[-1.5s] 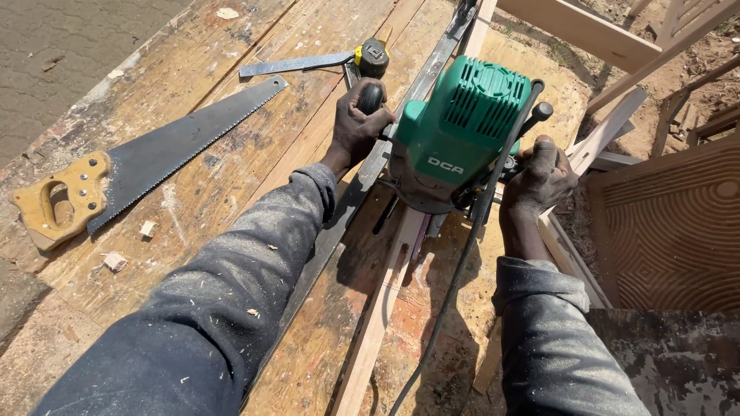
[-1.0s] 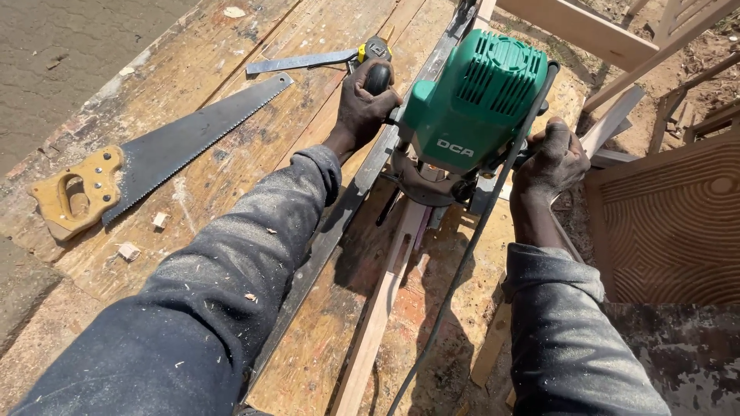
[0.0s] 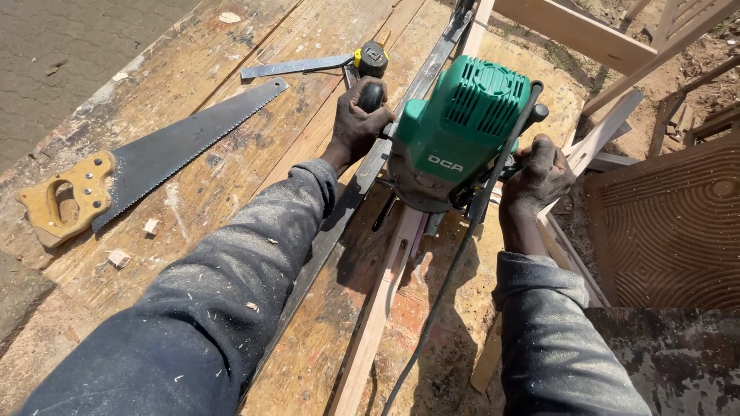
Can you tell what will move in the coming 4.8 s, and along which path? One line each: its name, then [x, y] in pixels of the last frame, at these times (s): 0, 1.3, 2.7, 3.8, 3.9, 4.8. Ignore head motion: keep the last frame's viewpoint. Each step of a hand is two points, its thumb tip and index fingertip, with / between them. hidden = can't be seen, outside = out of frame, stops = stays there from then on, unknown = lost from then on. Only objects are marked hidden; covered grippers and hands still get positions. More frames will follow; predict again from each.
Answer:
green DCA plunge router: [457, 136] [469, 101] [476, 97] [469, 92] [473, 90] [454, 118]
left hand: [393, 109]/[385, 99] [409, 77]/[400, 65] [409, 74]/[403, 59] [410, 70]/[404, 60] [408, 64]/[404, 55] [395, 99]/[385, 89]
right hand: [540, 138]/[525, 154] [549, 100]/[532, 117] [554, 96]/[535, 116] [544, 93]/[530, 110] [550, 94]/[535, 109] [540, 116]/[515, 134]

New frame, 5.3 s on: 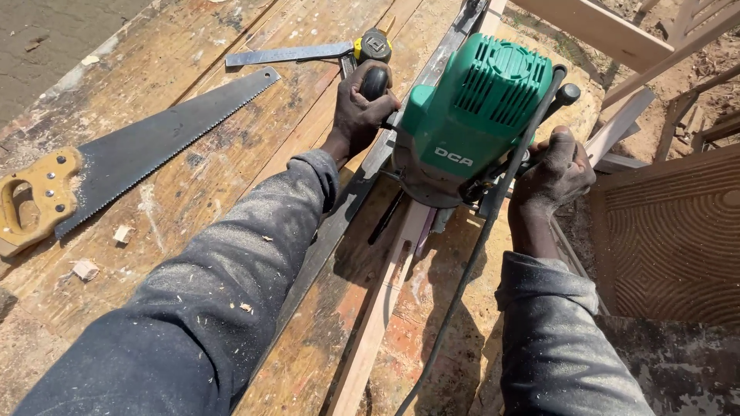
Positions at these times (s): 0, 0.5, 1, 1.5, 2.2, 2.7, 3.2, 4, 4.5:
green DCA plunge router: [468, 125] [477, 108] [491, 108] [486, 119] [478, 115] [483, 113] [484, 97] [496, 76] [502, 62]
left hand: [400, 102]/[389, 89] [408, 80]/[399, 67] [412, 78]/[406, 58] [408, 89]/[400, 73] [406, 90]/[393, 79] [408, 90]/[395, 77] [417, 78]/[407, 67] [421, 52]/[411, 42] [430, 41]/[420, 27]
right hand: [564, 131]/[536, 147] [566, 107]/[544, 129] [591, 111]/[570, 130] [587, 124]/[566, 140] [581, 120]/[546, 138] [584, 119]/[550, 137] [575, 103]/[546, 123] [600, 84]/[565, 102] [603, 66]/[568, 89]

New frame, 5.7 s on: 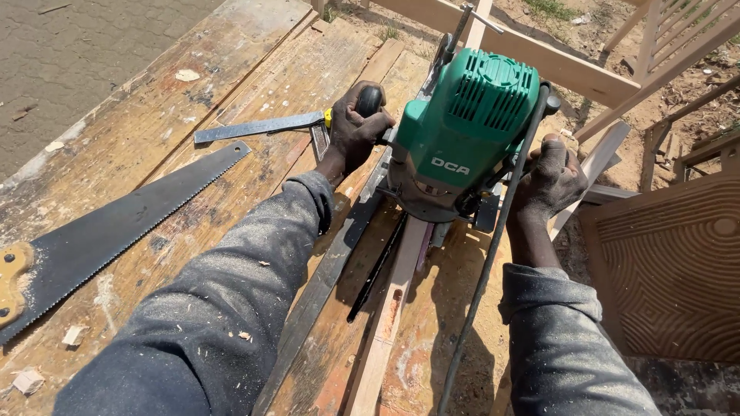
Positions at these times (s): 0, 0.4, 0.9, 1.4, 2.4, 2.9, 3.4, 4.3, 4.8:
green DCA plunge router: [462, 136] [470, 128] [464, 132] [474, 134] [460, 175] [455, 178] [454, 158] [475, 144] [463, 159]
left hand: [391, 115]/[384, 101] [392, 109]/[382, 100] [390, 115]/[380, 105] [395, 115]/[384, 106] [382, 150]/[365, 140] [381, 155]/[366, 144] [383, 138]/[371, 131] [393, 118]/[383, 106] [382, 137]/[371, 122]
right hand: [554, 138]/[539, 154] [573, 132]/[541, 149] [562, 137]/[534, 157] [573, 141]/[542, 162] [568, 176]/[541, 188] [558, 178]/[536, 195] [546, 161]/[520, 177] [579, 151]/[544, 166] [571, 165]/[536, 178]

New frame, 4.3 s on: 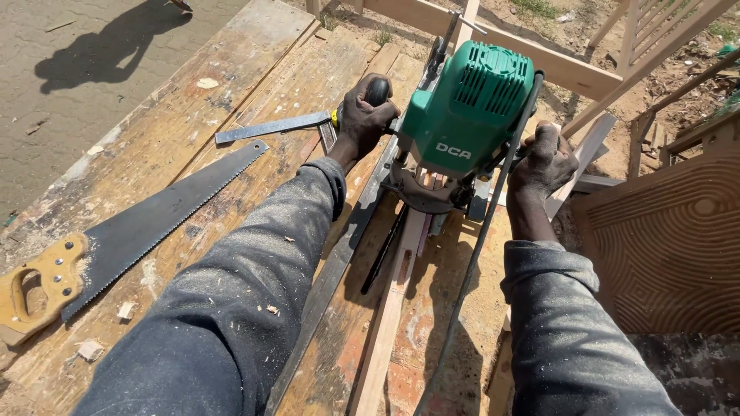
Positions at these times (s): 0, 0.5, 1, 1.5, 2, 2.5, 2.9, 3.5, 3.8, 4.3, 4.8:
green DCA plunge router: [465, 127] [456, 139] [454, 138] [444, 147] [450, 123] [463, 105] [461, 103] [470, 103] [474, 106] [480, 120] [476, 146]
left hand: [397, 109]/[389, 99] [389, 124]/[380, 112] [390, 123]/[380, 112] [385, 132]/[373, 125] [392, 110]/[382, 102] [399, 93]/[390, 83] [399, 92]/[390, 82] [403, 88]/[396, 77] [402, 86]/[396, 72] [414, 286]/[360, 240] [380, 399]/[366, 339]
right hand: [547, 128]/[522, 143] [541, 139]/[515, 152] [536, 136]/[513, 151] [518, 144]/[500, 158] [522, 122]/[501, 139] [542, 102]/[519, 121] [540, 101]/[515, 118] [553, 101]/[529, 119] [555, 98]/[540, 122] [557, 134]/[560, 154] [554, 167]/[569, 189]

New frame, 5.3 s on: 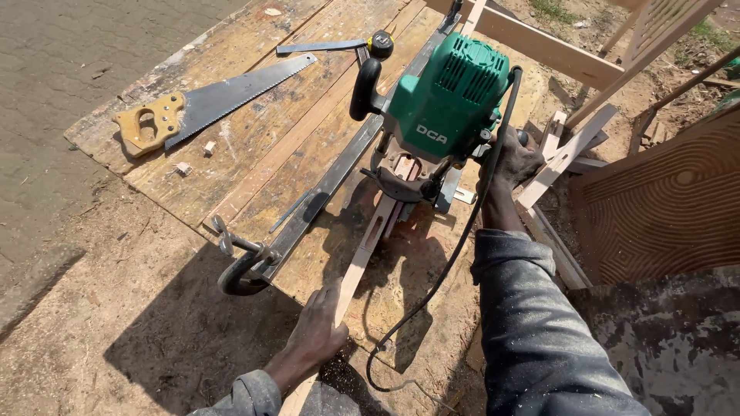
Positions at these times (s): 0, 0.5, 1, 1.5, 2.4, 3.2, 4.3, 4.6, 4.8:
green DCA plunge router: [442, 118] [414, 160] [412, 154] [423, 151] [442, 61] [444, 52] [444, 60] [443, 56] [444, 52]
long pale wooden strip with slots: [373, 232] [360, 259] [358, 264] stops
left hand: [339, 322]/[339, 277] outside/[284, 385] unknown
right hand: [505, 133]/[519, 154] [483, 185]/[491, 206] [483, 178]/[480, 183] [492, 171]/[490, 176] [514, 64]/[495, 82] [510, 55]/[499, 73] [505, 59]/[491, 79] [505, 53]/[494, 71] [505, 53]/[492, 71]

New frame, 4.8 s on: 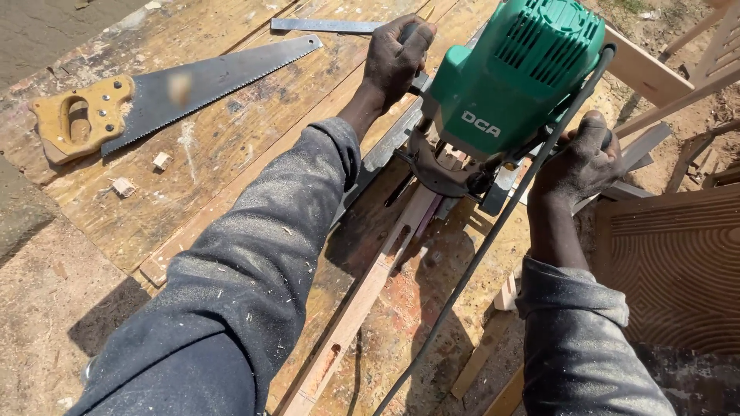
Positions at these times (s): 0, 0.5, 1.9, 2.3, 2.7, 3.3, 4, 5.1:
green DCA plunge router: [497, 97] [498, 94] [508, 86] [515, 84] [503, 88] [514, 75] [508, 84] [506, 96]
left hand: [432, 29]/[425, 50] [437, 30]/[429, 49] [449, 15]/[444, 35] [451, 20]/[442, 37] [447, 21]/[438, 39] [456, 9]/[450, 22] [454, 14]/[443, 35] [448, 19]/[437, 41]
right hand: [594, 120]/[564, 136] [595, 117]/[569, 141] [608, 107]/[584, 126] [601, 106]/[576, 124] [594, 107]/[570, 130] [609, 96]/[585, 116] [603, 101]/[574, 127] [611, 112]/[589, 134]

